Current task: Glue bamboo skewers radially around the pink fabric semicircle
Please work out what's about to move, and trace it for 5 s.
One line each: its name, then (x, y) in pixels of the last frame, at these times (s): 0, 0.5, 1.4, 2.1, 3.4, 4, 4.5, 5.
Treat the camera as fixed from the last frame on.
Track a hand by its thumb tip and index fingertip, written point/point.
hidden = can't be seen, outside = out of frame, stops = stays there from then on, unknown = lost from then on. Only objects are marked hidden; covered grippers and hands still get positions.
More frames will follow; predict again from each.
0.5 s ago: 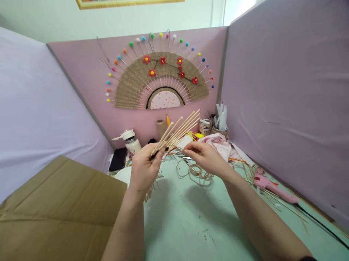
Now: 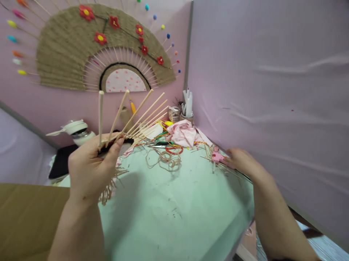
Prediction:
pink fabric semicircle fan with bamboo skewers: (127, 138) (129, 137) (119, 133) (134, 138) stops
pink hot glue gun: (219, 157) (221, 156) (171, 144) (166, 157) stops
left hand: (122, 141)/(124, 135) (126, 142)/(128, 136) (117, 141)/(122, 139) (132, 143)/(136, 141) stops
right hand: (222, 156)/(224, 156) (222, 156)/(223, 156) (165, 151)/(164, 155) (163, 158)/(161, 156) (163, 158)/(165, 158) stops

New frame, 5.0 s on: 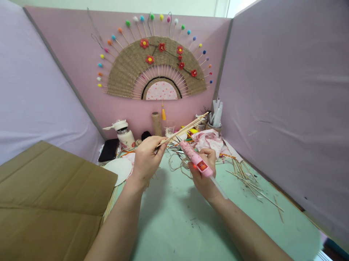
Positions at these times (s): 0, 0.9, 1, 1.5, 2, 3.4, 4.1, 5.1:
pink fabric semicircle fan with bamboo skewers: (169, 139) (169, 138) (168, 138) (176, 145) (172, 147) (176, 149) (176, 147) (168, 143)
pink hot glue gun: (196, 159) (223, 159) (238, 162) (244, 178) (256, 185) stops
loose jute twine: (181, 165) (181, 165) (181, 165) (181, 165) (190, 169) (196, 163) (202, 162) (194, 161)
left hand: (167, 142)/(169, 142) (166, 143)/(168, 141) (167, 143)/(168, 142) (172, 148)/(174, 146) (168, 150)/(172, 149) (170, 153)/(175, 151) (170, 151)/(175, 150) (175, 156)/(186, 151)
right hand: (189, 161)/(191, 161) (217, 162)/(221, 163) (232, 166)/(236, 167) (239, 175)/(241, 169) (187, 145)/(188, 151) (211, 142)/(208, 137) (215, 128)/(218, 125) (192, 133)/(193, 136)

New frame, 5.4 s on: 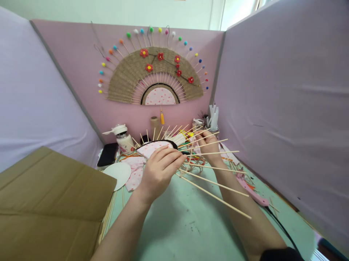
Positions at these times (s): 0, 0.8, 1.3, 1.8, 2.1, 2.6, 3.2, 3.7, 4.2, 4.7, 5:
pink fabric semicircle fan with bamboo skewers: (169, 147) (169, 146) (171, 148) (173, 148) (172, 149) (174, 149) (172, 149) (171, 144) (182, 159) (177, 187) (178, 189)
pink hot glue gun: (252, 191) (252, 191) (252, 191) (252, 191) (252, 191) (252, 191) (252, 191) (252, 191) (252, 191) (252, 191) (232, 182)
loose jute twine: (194, 164) (190, 169) (189, 171) (190, 171) (189, 171) (189, 171) (189, 171) (190, 171) (193, 173) stops
left hand: (178, 162)/(187, 157) (162, 151)/(169, 147) (166, 152)/(173, 148) (167, 153)/(174, 148) (167, 153)/(174, 149) (168, 153)/(175, 149) (168, 153)/(174, 149) (165, 152)/(169, 147) (174, 165)/(182, 161) (187, 208)/(195, 203) (189, 209)/(195, 203)
right hand: (195, 133)/(194, 135) (197, 137)/(197, 139) (177, 149)/(175, 144) (178, 147)/(177, 147) (178, 148)/(177, 148) (178, 147)/(180, 146) (178, 148)/(179, 146) (177, 148)/(177, 142) (209, 173)/(210, 174) (249, 194)/(254, 184) (245, 192)/(250, 183)

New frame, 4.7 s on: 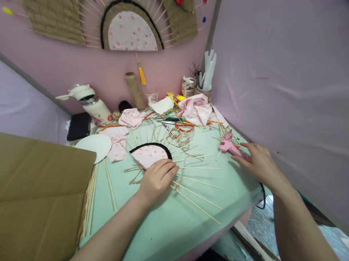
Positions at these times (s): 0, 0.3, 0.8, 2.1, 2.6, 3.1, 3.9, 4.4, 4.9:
pink hot glue gun: (230, 147) (230, 146) (244, 142) (203, 165) (204, 165) (206, 165) (208, 165) (219, 162) (241, 144)
right hand: (232, 153)/(238, 144) (229, 152)/(234, 143) (245, 146)/(242, 143) (210, 167)/(218, 184) (209, 167)/(219, 185) (209, 168)/(221, 185) (209, 169)/(220, 186) (220, 168)/(222, 181) (236, 147)/(242, 149)

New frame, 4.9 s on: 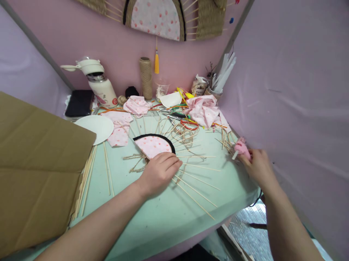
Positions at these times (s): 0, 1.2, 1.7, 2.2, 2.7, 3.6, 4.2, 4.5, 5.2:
pink hot glue gun: (242, 149) (237, 153) (237, 153) (237, 153) (237, 153) (237, 153) (237, 153) (237, 151) (262, 156)
left hand: (176, 167)/(183, 164) (175, 168)/(184, 163) (176, 168)/(183, 164) (177, 169)/(184, 164) (175, 168)/(183, 160) (169, 177)/(179, 170) (160, 172)/(172, 164) (162, 173)/(173, 164) (157, 167)/(172, 160)
right hand: (237, 152)/(241, 155) (190, 156)/(189, 154) (186, 152)/(188, 156) (186, 153)/(187, 156) (189, 154)/(190, 148) (192, 155)/(191, 152) (238, 154)/(240, 151) (230, 154)/(238, 152) (251, 159)/(240, 156)

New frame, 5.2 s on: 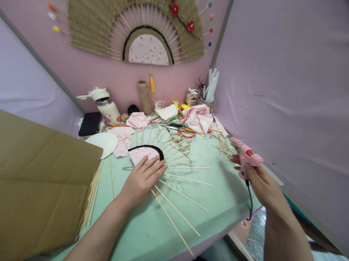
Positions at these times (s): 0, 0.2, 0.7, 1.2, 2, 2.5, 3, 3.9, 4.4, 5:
pink fabric semicircle fan with bamboo skewers: (155, 155) (153, 153) (139, 148) (155, 122) (146, 118) (148, 119) stops
pink hot glue gun: (247, 157) (239, 158) (209, 164) (214, 142) (184, 121) (186, 124) stops
left hand: (155, 175)/(168, 167) (152, 174)/(166, 163) (144, 172)/(151, 158) (153, 141)/(168, 119) (153, 131)/(161, 112) (155, 134)/(163, 114) stops
right hand: (244, 161)/(235, 159) (239, 159)/(228, 158) (206, 163)/(196, 167) (208, 141)/(196, 143) (194, 124)/(190, 129) (195, 127)/(190, 133) (194, 127)/(191, 135) (195, 129)/(191, 137) stops

